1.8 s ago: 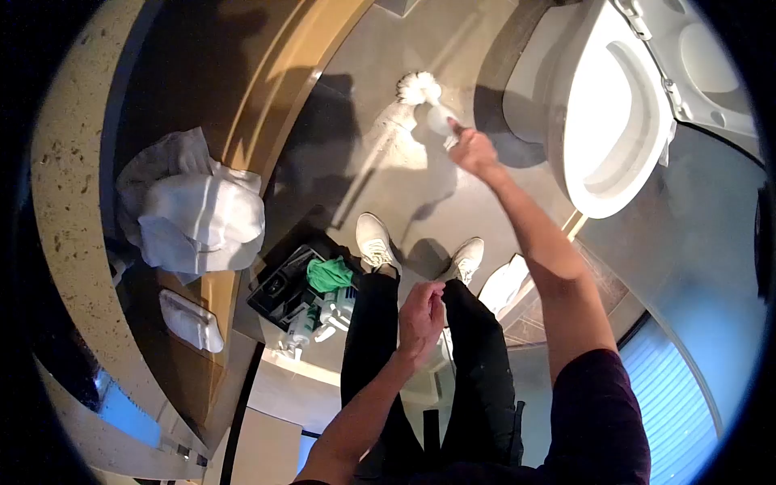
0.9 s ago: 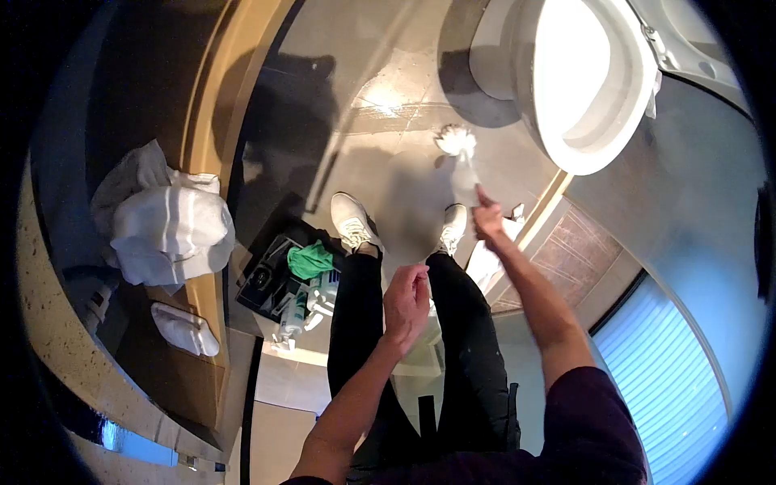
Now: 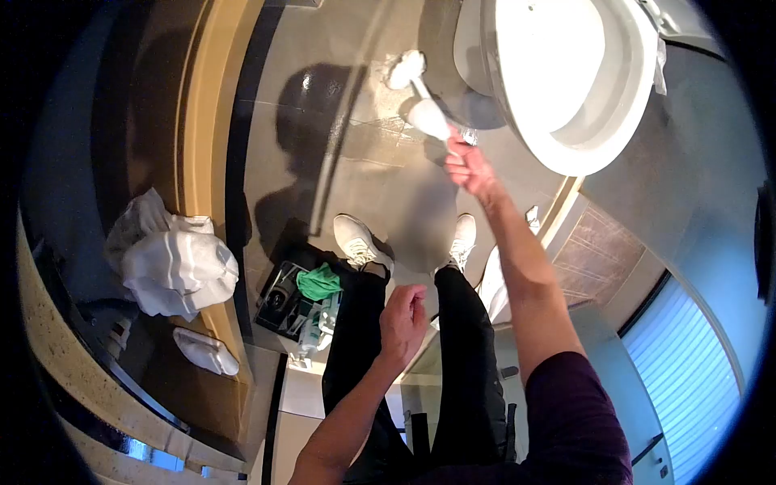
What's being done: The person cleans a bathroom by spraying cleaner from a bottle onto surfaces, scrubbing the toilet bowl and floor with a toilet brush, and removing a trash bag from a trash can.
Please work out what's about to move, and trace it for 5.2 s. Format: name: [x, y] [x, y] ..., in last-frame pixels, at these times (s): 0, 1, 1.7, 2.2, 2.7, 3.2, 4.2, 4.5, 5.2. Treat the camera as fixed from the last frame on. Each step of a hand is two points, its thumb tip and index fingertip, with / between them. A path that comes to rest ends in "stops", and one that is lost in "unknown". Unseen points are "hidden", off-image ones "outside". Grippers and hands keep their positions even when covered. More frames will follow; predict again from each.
white toilet brush: [421, 99] [378, 124] [517, 226] [542, 65] [628, 60] [618, 78] [576, 30] [633, 52] [616, 41]
left hand: [419, 301]/[421, 290] [420, 305]/[424, 293] [386, 332]/[389, 321] [418, 153]/[425, 138] unknown
right hand: [451, 141]/[445, 129] [406, 159]/[401, 161] [583, 312]/[558, 276] [559, 87]/[559, 58] [644, 150]/[640, 111] [630, 151]/[621, 120] [581, 53]/[578, 40] [645, 104]/[637, 79] [622, 73]/[613, 57]

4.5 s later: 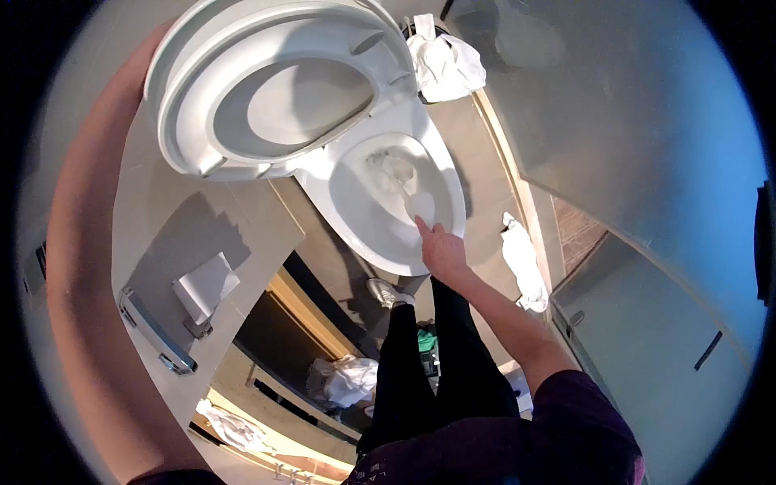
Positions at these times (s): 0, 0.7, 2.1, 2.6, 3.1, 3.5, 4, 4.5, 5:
white toilet brush: [406, 198] [404, 179] [458, 262] [450, 248] [444, 248] [441, 298] [421, 385] [418, 376] [406, 355]
white toilet seat: [285, 99] [285, 99] [391, 206] [394, 191] [383, 181] [385, 210] [392, 211] stops
left hand: [190, 47]/[200, 49] [169, 193]/[172, 190] [373, 322]/[383, 316] [346, 322]/[346, 306] [366, 319]/[359, 308] [425, 353]/[412, 330] [421, 404]/[424, 396] [410, 382]/[415, 384] [434, 357]/[431, 349]
right hand: [428, 242]/[419, 220] [415, 215]/[409, 196] [468, 330]/[469, 308] [464, 310]/[457, 290] [462, 302]/[457, 282] [472, 364]/[463, 350] [424, 416]/[421, 407] [447, 371]/[438, 363] [506, 277]/[503, 272]

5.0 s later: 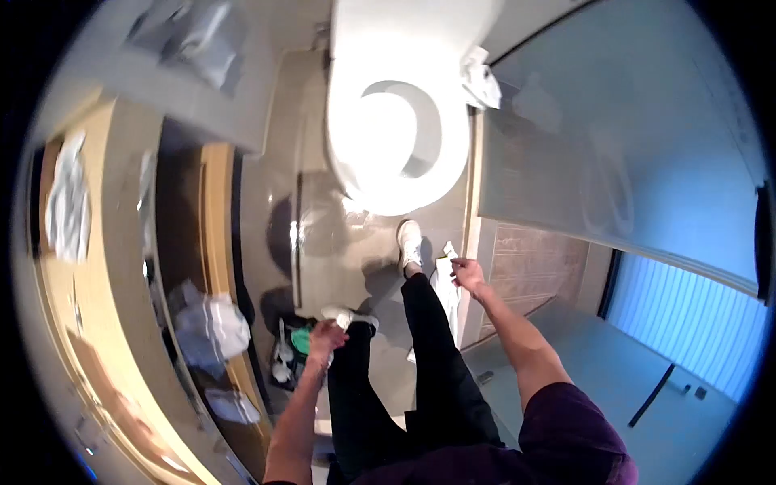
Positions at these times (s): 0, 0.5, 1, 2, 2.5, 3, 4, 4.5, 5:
metal-rimmed trash can shell: hidden [460, 87] [462, 88] [352, 286] [313, 304] [310, 297] [310, 303] [284, 325] [298, 234]
purple trash bag: hidden hidden hidden [344, 307] [312, 319] [319, 291] [318, 309] [290, 320] [291, 301]
crumpled white disposable towel: [480, 81] [480, 81] [478, 80] [372, 286] [320, 288] [308, 309] [312, 299] [283, 307] [285, 305]
left hand: [338, 326]/[335, 320] [384, 310]/[381, 310] [389, 290]/[387, 290] [326, 299]/[323, 290] [285, 299]/[288, 302] [287, 306]/[290, 303] [287, 308]/[285, 314] [259, 322]/[258, 332] [284, 312]/[254, 295]
right hand: [453, 263]/[449, 262] [452, 115]/[449, 116] [466, 92]/[468, 90] [389, 301]/[393, 294] [350, 299]/[350, 275] [319, 310]/[318, 309] [345, 293]/[352, 289] [327, 308]/[335, 308] [340, 269]/[342, 264]

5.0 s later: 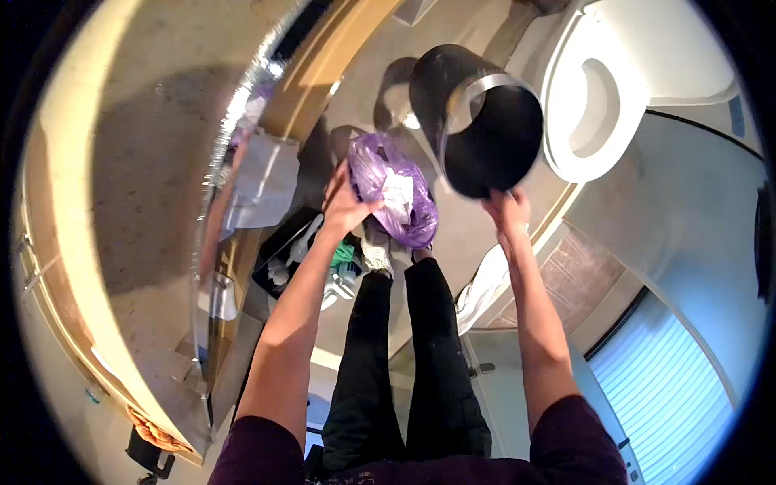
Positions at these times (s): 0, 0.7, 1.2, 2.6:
metal-rimmed trash can shell: [478, 124] [422, 118] stops
purple trash bag: [394, 194] [388, 206] [396, 246] [317, 438]
crumpled white disposable towel: [396, 194] [392, 197] [363, 230] hidden
left hand: [379, 202]/[344, 161] [383, 215]/[381, 230] [404, 288]/[415, 252] [311, 470]/[308, 465]
right hand: [494, 190]/[497, 186] [407, 189]/[420, 157] [413, 272]/[405, 263] unknown

